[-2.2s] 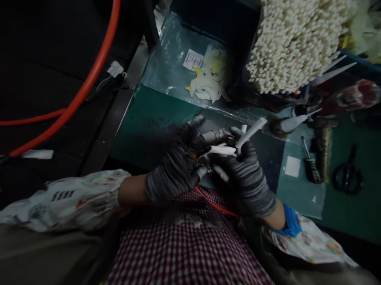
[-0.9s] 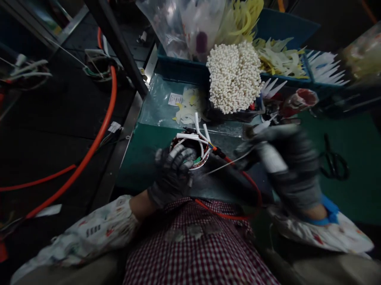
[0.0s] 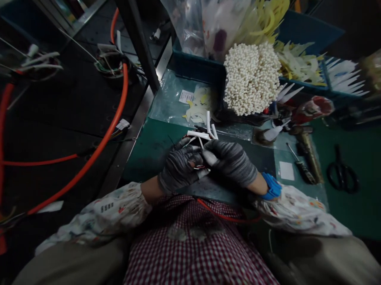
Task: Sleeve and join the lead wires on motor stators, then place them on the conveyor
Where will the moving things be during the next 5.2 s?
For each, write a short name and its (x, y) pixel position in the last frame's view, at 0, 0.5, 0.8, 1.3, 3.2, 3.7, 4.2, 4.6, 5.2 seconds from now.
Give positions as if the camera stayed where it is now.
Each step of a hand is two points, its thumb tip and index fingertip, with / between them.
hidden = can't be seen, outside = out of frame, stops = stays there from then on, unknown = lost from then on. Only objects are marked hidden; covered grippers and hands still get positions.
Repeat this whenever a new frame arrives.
white zip tie: (201, 146) (210, 166) (208, 162) hidden (221, 142) (221, 142) (221, 142) (219, 141) (226, 137)
white zip tie: hidden hidden hidden hidden (218, 168) (200, 184) (213, 185) (201, 172) (204, 170)
left hand: (207, 167)/(209, 160) (207, 167)/(207, 161) (207, 168)/(208, 160) (206, 165)/(205, 160) (195, 166)/(193, 162) (196, 166)/(194, 163) (201, 169)/(195, 163) (197, 168)/(194, 162) (196, 169)/(192, 160)
right hand: (201, 152)/(201, 154) (208, 154)/(208, 153) (206, 173)/(205, 170) (193, 149)/(190, 148) (247, 165)/(246, 166) (216, 206)/(202, 201) (233, 210)/(218, 199) (198, 159)/(197, 154) (205, 160)/(202, 158)

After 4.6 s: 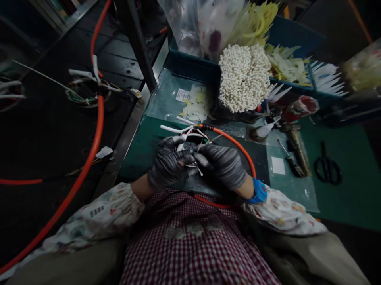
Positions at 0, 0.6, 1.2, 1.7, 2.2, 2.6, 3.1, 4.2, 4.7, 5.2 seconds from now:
motor stator with orange cable: (192, 149) (192, 149) (190, 150) (191, 149) (193, 146) (197, 167) (199, 164) (210, 156) (215, 153) (213, 153)
white zip tie: (215, 138) (222, 134) (216, 138) (212, 138) (215, 137) (227, 188) (219, 182) (229, 177) (233, 174) (220, 166)
white zip tie: (198, 169) (201, 166) (197, 168) (195, 170) (194, 165) (201, 199) (204, 199) (206, 192) (207, 189) (199, 193)
small white glue bottle: (265, 130) (265, 130) (265, 130) (267, 130) (261, 152) (214, 188) (218, 186) (243, 165) (273, 127) (271, 130)
left hand: (194, 165)/(191, 158) (193, 165)/(189, 157) (194, 161)/(192, 157) (167, 153)/(168, 139) (185, 139)/(186, 129) (197, 173)/(201, 153) (193, 177)/(201, 157) unknown
right hand: (195, 155)/(195, 150) (203, 155)/(199, 154) (189, 160)/(187, 163) (268, 133)/(275, 131) (250, 157)/(251, 152) (210, 192)/(205, 180) (211, 189)/(206, 179) (228, 164)/(231, 159) (270, 128)/(270, 118) (229, 168)/(226, 164)

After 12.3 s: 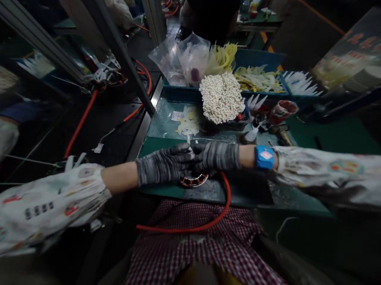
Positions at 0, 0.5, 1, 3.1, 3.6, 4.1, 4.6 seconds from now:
curved green circuit board: hidden hidden (215, 169) (211, 167) (208, 169) (223, 160) (187, 173)
left hand: (182, 169)/(192, 176) (179, 173)/(182, 177) (213, 161)/(215, 155) (196, 129)/(196, 126) unknown

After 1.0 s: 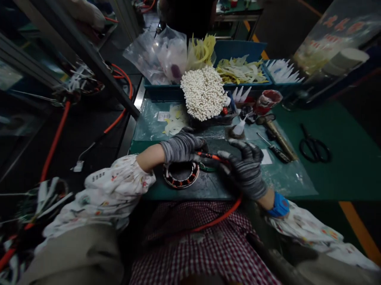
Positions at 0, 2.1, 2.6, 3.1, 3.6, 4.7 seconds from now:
motor stator with orange cable: (181, 169) (178, 169) (178, 169) (181, 168) (181, 169) (190, 177)
curved green circuit board: (205, 167) (199, 167) (196, 169) (209, 158) (177, 175) hidden
left hand: (203, 159)/(204, 153) (185, 128)/(185, 125) unknown
right hand: (220, 163)/(218, 156) (194, 177)/(193, 168) (193, 177)/(191, 174) (218, 150)/(202, 158) (182, 178)/(172, 174) (198, 188)/(190, 180)

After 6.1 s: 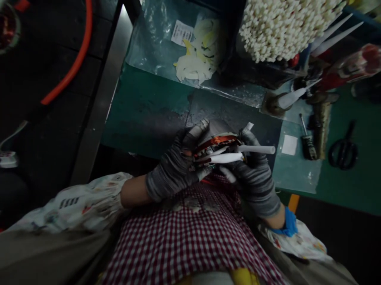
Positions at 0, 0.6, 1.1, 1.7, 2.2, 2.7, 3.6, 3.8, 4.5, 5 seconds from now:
motor stator with orange cable: (217, 147) (213, 140) (204, 127) (203, 126) (192, 128) stops
white zip tie: hidden hidden hidden hidden hidden (209, 162) (206, 153) (204, 147) (202, 143) hidden
curved green circuit board: hidden (212, 161) (212, 143) (211, 140) (201, 139) (200, 138) hidden hidden (198, 136) (180, 140)
left hand: (211, 167)/(210, 126) (207, 158)/(209, 109) (195, 150)/(216, 147) (203, 144)/(205, 143) (198, 144)/(196, 141) (196, 148)/(197, 143) (200, 150)/(201, 141) (202, 149)/(201, 142) (198, 148)/(202, 141) (175, 138)/(191, 143)
right hand: (223, 162)/(230, 141) (215, 151)/(211, 138) (215, 130)/(207, 120) (261, 63)/(281, 56) outside (223, 183)/(212, 177) (201, 143)/(203, 139) (203, 134)/(204, 132) (194, 165)/(195, 167) (197, 126)/(202, 97)

